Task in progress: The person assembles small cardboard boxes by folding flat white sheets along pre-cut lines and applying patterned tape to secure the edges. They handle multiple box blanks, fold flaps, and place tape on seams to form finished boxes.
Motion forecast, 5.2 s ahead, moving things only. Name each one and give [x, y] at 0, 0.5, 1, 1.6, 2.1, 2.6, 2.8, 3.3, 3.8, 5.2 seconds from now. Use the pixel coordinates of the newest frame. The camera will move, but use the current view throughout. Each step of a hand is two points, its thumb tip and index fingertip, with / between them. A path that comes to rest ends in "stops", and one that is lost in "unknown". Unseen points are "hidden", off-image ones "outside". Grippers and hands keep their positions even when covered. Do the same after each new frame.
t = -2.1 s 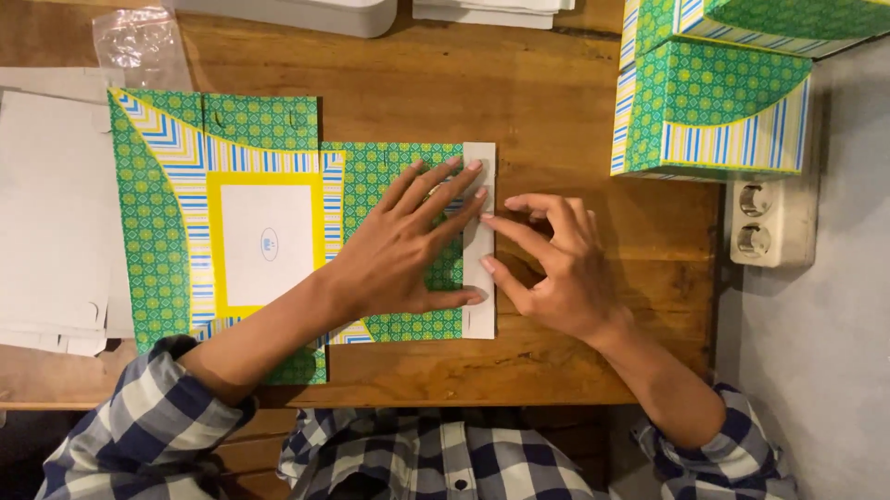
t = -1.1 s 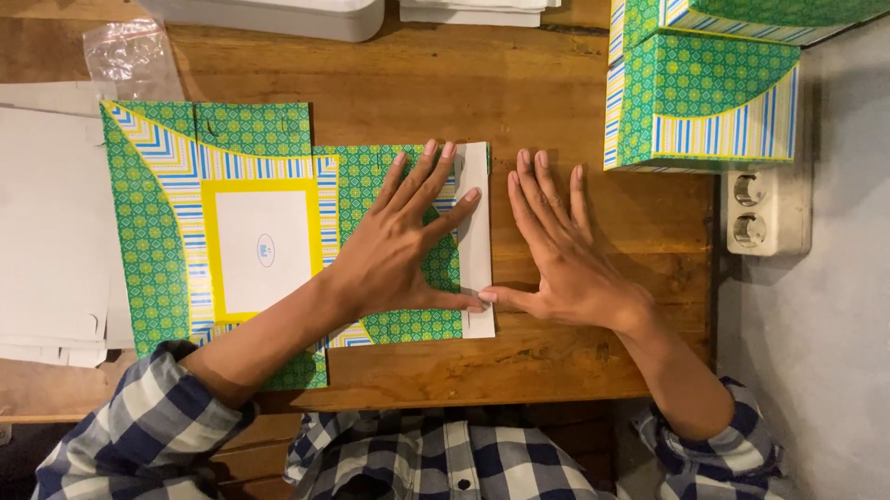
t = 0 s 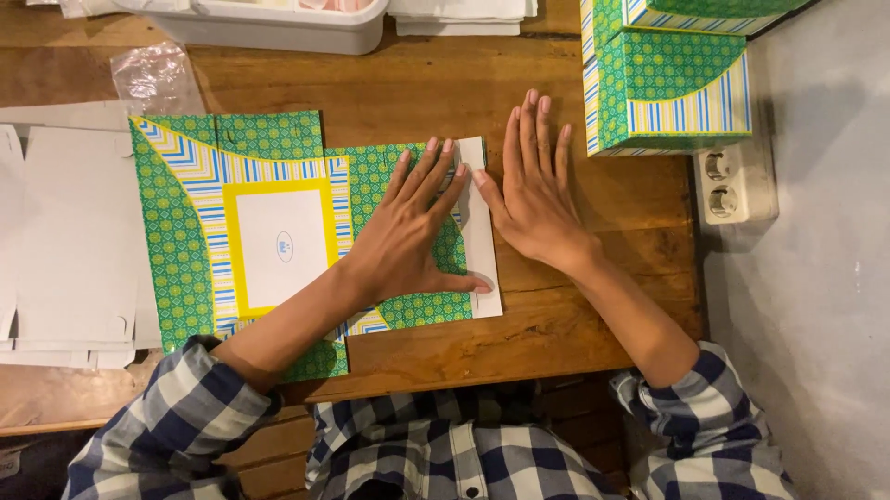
left hand: [489, 294]/[468, 164] [489, 304]/[468, 164] [488, 305]/[471, 165] [488, 306]/[472, 165] [486, 307]/[470, 166] [485, 308]/[468, 167] [485, 307]/[467, 167] [489, 308]/[468, 171] [489, 309]/[468, 172] [477, 229]/[432, 119]
right hand: [476, 173]/[514, 105] [477, 190]/[515, 123] [482, 247]/[520, 180] [487, 266]/[523, 200] [482, 211]/[520, 145] [479, 167]/[519, 104] [478, 169]/[519, 108] [486, 230]/[522, 168] [494, 284]/[522, 218] [501, 224]/[480, 222]

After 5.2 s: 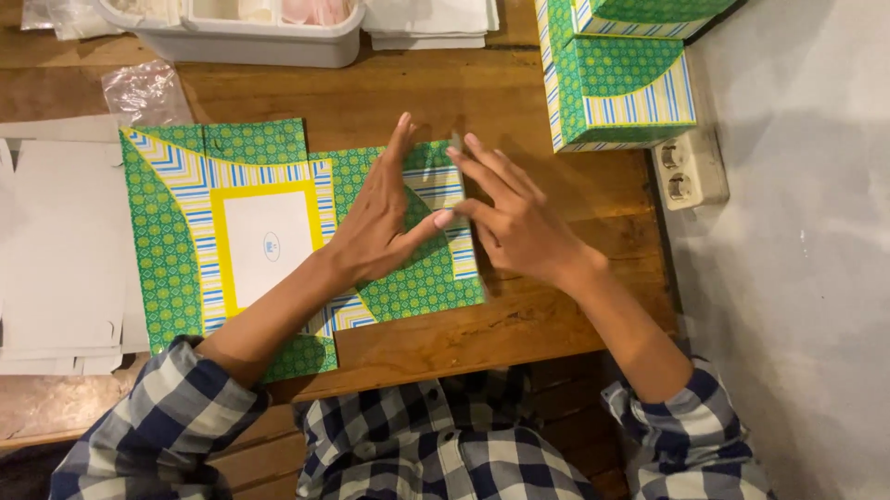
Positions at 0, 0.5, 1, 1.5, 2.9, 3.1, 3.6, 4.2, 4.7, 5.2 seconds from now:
green patterned cardboard box blank with white inside: [306, 240] [317, 243] [345, 263] [335, 264] [254, 304] [247, 248] [447, 148] [438, 184] stops
left hand: [456, 214]/[408, 115] [454, 223]/[426, 127] [387, 454]/[422, 405] [290, 373]/[310, 319] [251, 374]/[266, 363] [181, 280]/[216, 277] [568, 148]/[521, 173] [498, 292]/[478, 226] [493, 315]/[481, 242] [499, 349]/[501, 326]
right hand: [479, 214]/[459, 212] [487, 221]/[482, 226] [514, 229]/[505, 218] [514, 294]/[524, 237] [513, 294]/[513, 255] [476, 302]/[483, 295] [470, 336]/[475, 304] [483, 346]/[480, 337] [532, 344]/[522, 330] [521, 327]/[527, 291]

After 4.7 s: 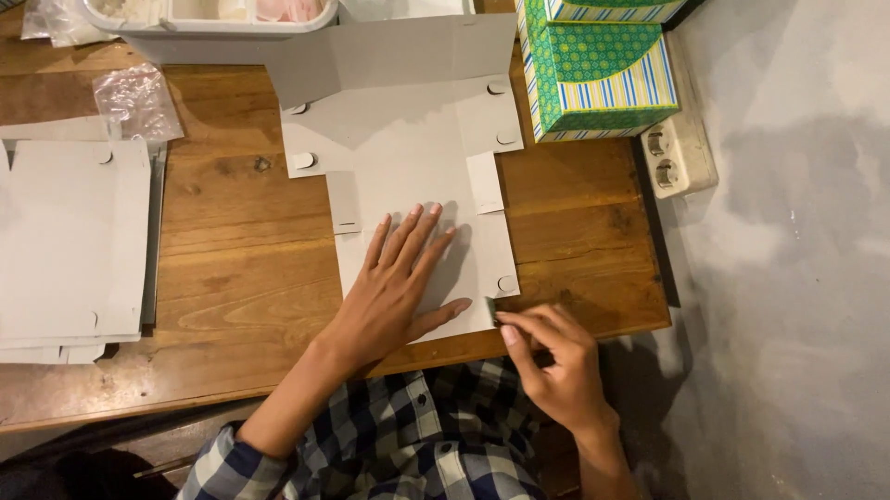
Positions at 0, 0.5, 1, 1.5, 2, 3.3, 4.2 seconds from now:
left hand: [469, 304]/[454, 230] [473, 337]/[476, 314] [475, 329]/[475, 310] [479, 328]/[475, 310] [479, 332]/[477, 313] [477, 330]/[476, 310] [408, 331]/[399, 314]
right hand: [506, 332]/[498, 319] [497, 316]/[503, 279] [492, 290]/[511, 252] [493, 296]/[508, 253] [495, 313]/[510, 254] [496, 298]/[513, 250] [480, 308]/[446, 311]

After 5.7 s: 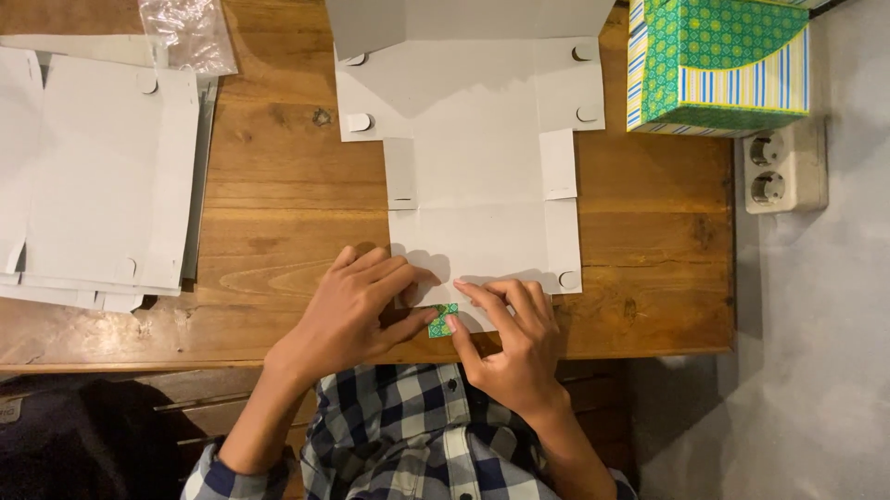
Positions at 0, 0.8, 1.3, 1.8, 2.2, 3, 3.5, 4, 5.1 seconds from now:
left hand: [436, 311]/[417, 294] [439, 330]/[432, 286] [433, 305]/[432, 282] [437, 335]/[438, 282] [434, 310]/[437, 284] [433, 347]/[434, 313] [411, 341]/[421, 318] [424, 309]/[418, 296] [579, 374]/[562, 285]
right hand: [450, 313]/[456, 286] [451, 313]/[455, 285] [450, 314]/[457, 284] [450, 313]/[457, 285] [452, 313]/[457, 285] [561, 334]/[522, 313] [586, 323]/[585, 319] [582, 288]/[593, 289] [604, 254]/[595, 269]

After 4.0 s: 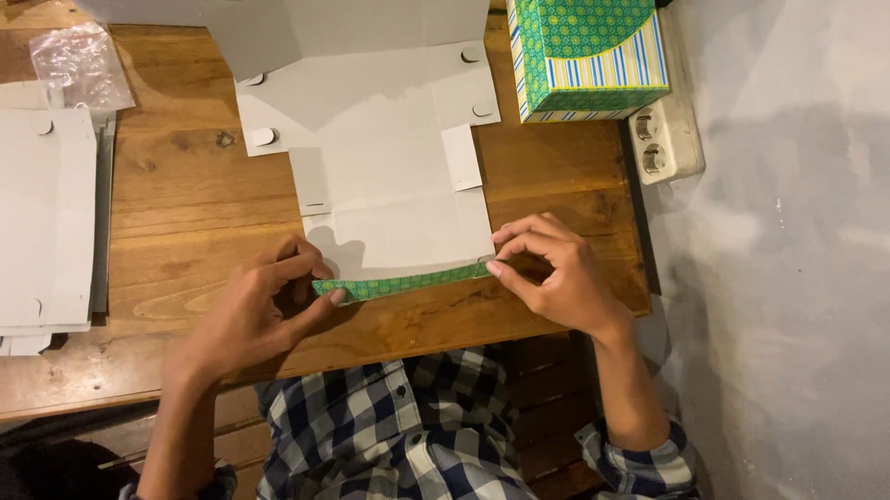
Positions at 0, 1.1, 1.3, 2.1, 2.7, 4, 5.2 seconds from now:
left hand: [340, 309]/[335, 298] [503, 353]/[472, 269] [514, 357]/[473, 268] [500, 358]/[466, 265] [488, 369]/[465, 265] [496, 371]/[462, 265] [451, 335]/[444, 277]
right hand: [492, 269]/[502, 269] [502, 233]/[501, 249] [510, 231]/[499, 253] [475, 296]/[463, 253] [452, 304]/[461, 241] [464, 236]/[504, 177] [462, 250]/[455, 227]

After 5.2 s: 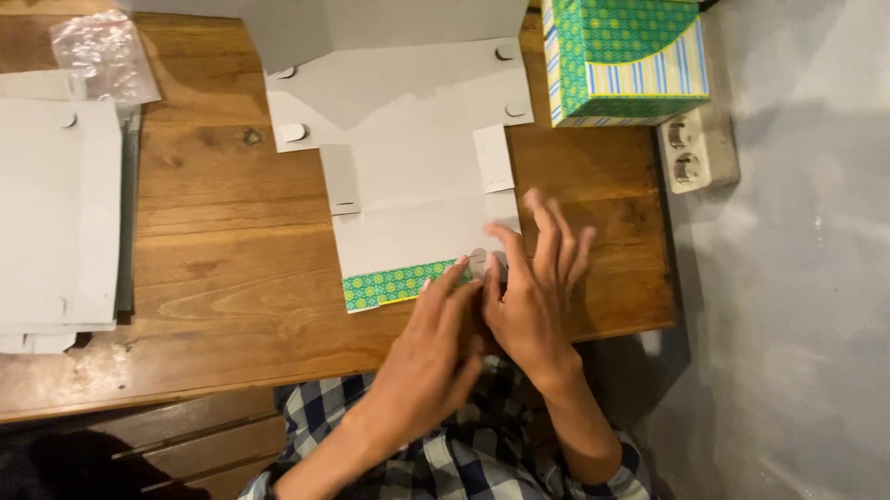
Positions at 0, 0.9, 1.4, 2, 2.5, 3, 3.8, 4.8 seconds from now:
green patterned cardboard box blank with white inside: [412, 146] [391, 146] [382, 145] [381, 146] [386, 147] [387, 148] stops
left hand: [481, 342]/[476, 284] [335, 305]/[310, 265] [342, 309]/[328, 277] [372, 323]/[355, 287] [366, 298]/[341, 250] [361, 294]/[344, 248] [355, 278]/[344, 242] [351, 312]/[362, 300]
right hand: [493, 256]/[486, 232] [366, 322]/[351, 284] [379, 314]/[362, 285] [382, 320]/[384, 271] [383, 318]/[374, 282] [385, 319]/[375, 282] [385, 318]/[376, 283] [504, 286]/[499, 266]

